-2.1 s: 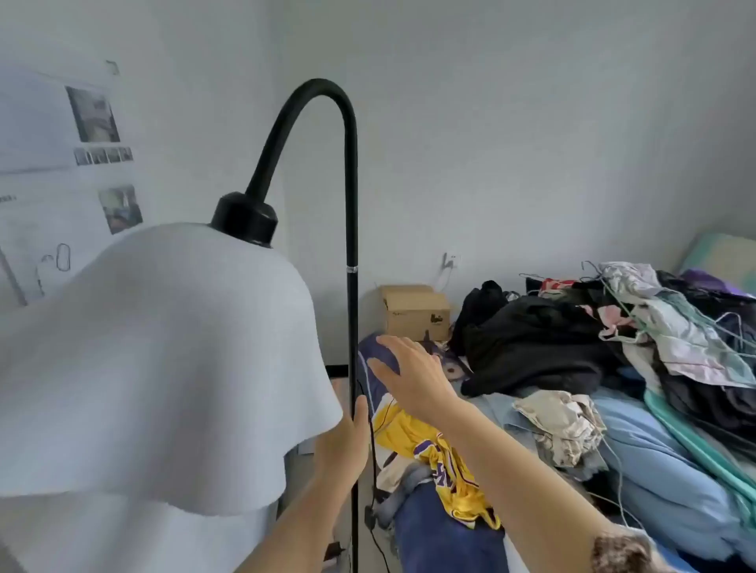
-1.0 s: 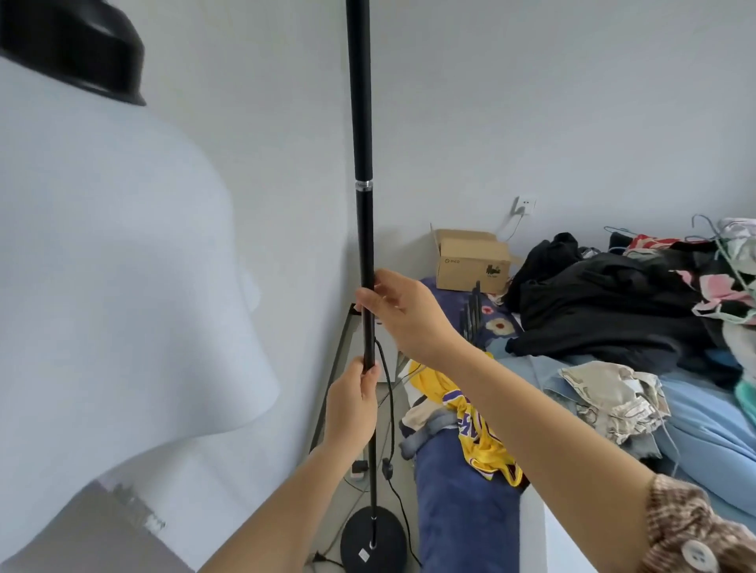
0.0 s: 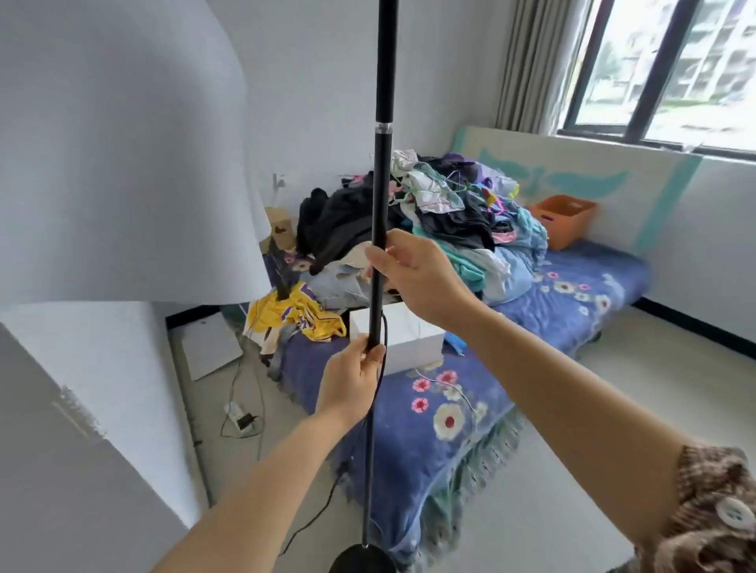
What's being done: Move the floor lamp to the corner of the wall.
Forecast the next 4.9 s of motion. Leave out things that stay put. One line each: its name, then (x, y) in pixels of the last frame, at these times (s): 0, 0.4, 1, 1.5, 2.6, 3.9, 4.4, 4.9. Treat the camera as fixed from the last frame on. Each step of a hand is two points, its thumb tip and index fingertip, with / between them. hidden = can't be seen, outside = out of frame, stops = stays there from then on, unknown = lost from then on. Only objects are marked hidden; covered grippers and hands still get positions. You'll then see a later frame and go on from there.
black floor lamp with white shade: (379, 236) (651, 260) outside outside outside outside outside outside
black power cord with switch: (339, 479) (578, 394) outside outside outside outside outside outside
left hand: (378, 343)/(379, 352) (602, 381)/(600, 395) outside outside outside outside outside outside
right hand: (369, 246)/(372, 263) (638, 272)/(644, 294) outside outside outside outside outside outside

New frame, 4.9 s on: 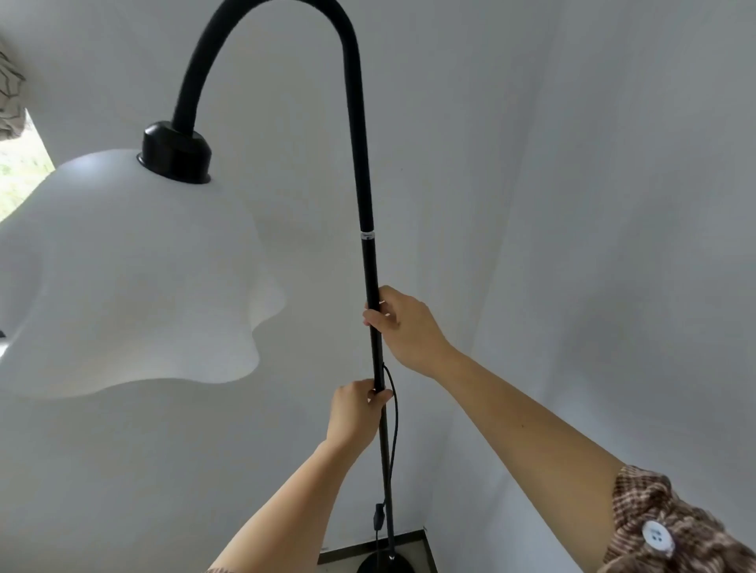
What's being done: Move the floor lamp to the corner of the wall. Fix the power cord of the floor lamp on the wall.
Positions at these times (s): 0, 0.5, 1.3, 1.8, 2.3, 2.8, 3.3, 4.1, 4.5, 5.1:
black floor lamp with white shade: (373, 301) (409, 300) (401, 313) (396, 314) (388, 313) (409, 434) stops
black power cord with switch: (379, 516) (430, 496) (406, 510) (419, 506) (469, 541) (488, 552) (468, 521) outside outside outside
left hand: (385, 390)/(385, 400) (421, 383)/(421, 391) (397, 385)/(411, 380) (417, 372)/(417, 370) (409, 398)/(406, 396) (505, 571)/(504, 569) (463, 494)/(467, 505) outside outside outside
right hand: (368, 309)/(367, 313) (414, 302)/(412, 305) (415, 363)/(409, 357) (417, 427)/(421, 423) (480, 438)/(479, 461) (527, 445)/(508, 454) outside outside outside outside

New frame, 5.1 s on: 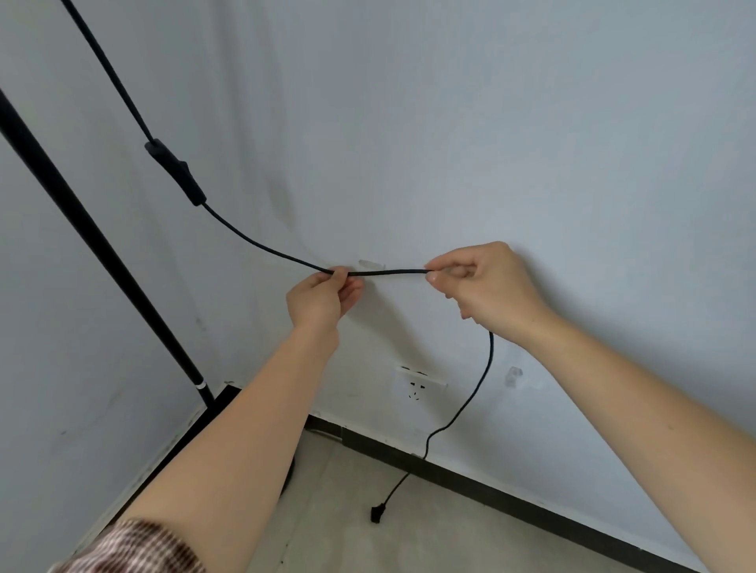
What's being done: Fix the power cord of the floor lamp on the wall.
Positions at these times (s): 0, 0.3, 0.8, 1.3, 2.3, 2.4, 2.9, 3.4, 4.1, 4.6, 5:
black power cord with switch: (378, 273) (384, 267) (387, 277) (416, 281) (426, 285) (427, 285) (431, 283) (435, 283) (437, 283) (450, 280) (458, 283)
left hand: (345, 271)/(348, 273) (350, 261)/(348, 264) (342, 256)/(336, 260) (355, 257)/(350, 258) (469, 299)/(463, 299) (470, 300)/(462, 299) (475, 295)/(470, 298) (474, 294)/(467, 295) (469, 291)/(466, 291) (515, 369)/(522, 362) (519, 377)/(522, 374)
right hand: (431, 271)/(425, 268) (445, 261)/(432, 257) (462, 298)/(447, 304) (515, 309)/(502, 307) (526, 311)/(523, 312) (525, 308)/(524, 311) (528, 290)/(534, 300) (526, 321)/(543, 345) (525, 414)/(518, 419) (511, 408)/(510, 430) (501, 402)/(501, 426)

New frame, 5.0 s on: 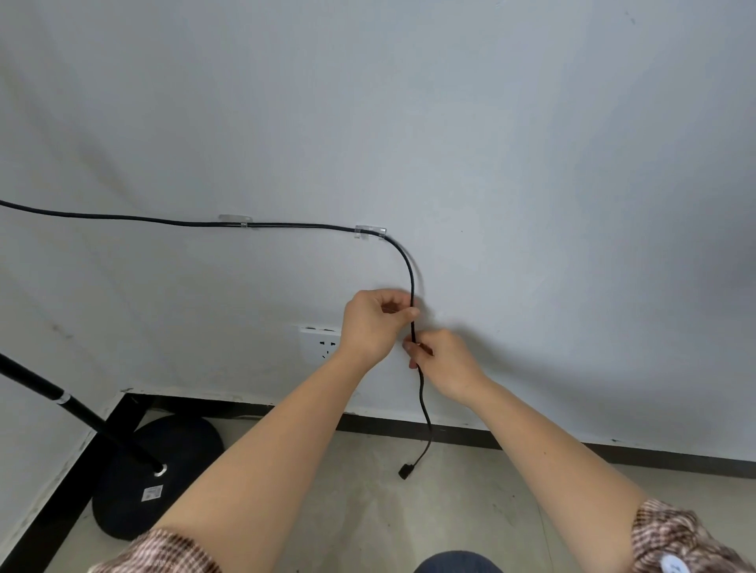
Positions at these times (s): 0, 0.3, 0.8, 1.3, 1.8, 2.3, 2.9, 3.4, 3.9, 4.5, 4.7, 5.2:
black power cord with switch: (343, 228) (346, 230) (345, 231) (350, 224) (379, 221) (406, 224) (423, 310) (425, 313) (423, 314) (425, 315) stops
left hand: (415, 311)/(417, 308) (410, 305)/(410, 305) (417, 299)/(415, 306) (365, 354)/(370, 358) (396, 433)/(394, 445) (357, 431)/(357, 430) (337, 404)/(334, 402) (322, 390)/(314, 393) (332, 386)/(323, 387) (337, 386)/(330, 392) (338, 392)/(334, 393) (339, 395)/(336, 394)
right hand: (406, 341)/(409, 363) (414, 364)/(421, 379) (424, 350)/(425, 370) (402, 344)/(399, 357) (392, 341)/(388, 357) (381, 375)/(389, 376) (362, 400)/(362, 403) (369, 390)/(366, 389) (371, 388)/(368, 397) (376, 391)/(371, 400) (375, 390)/(371, 398) (372, 384)/(369, 393)

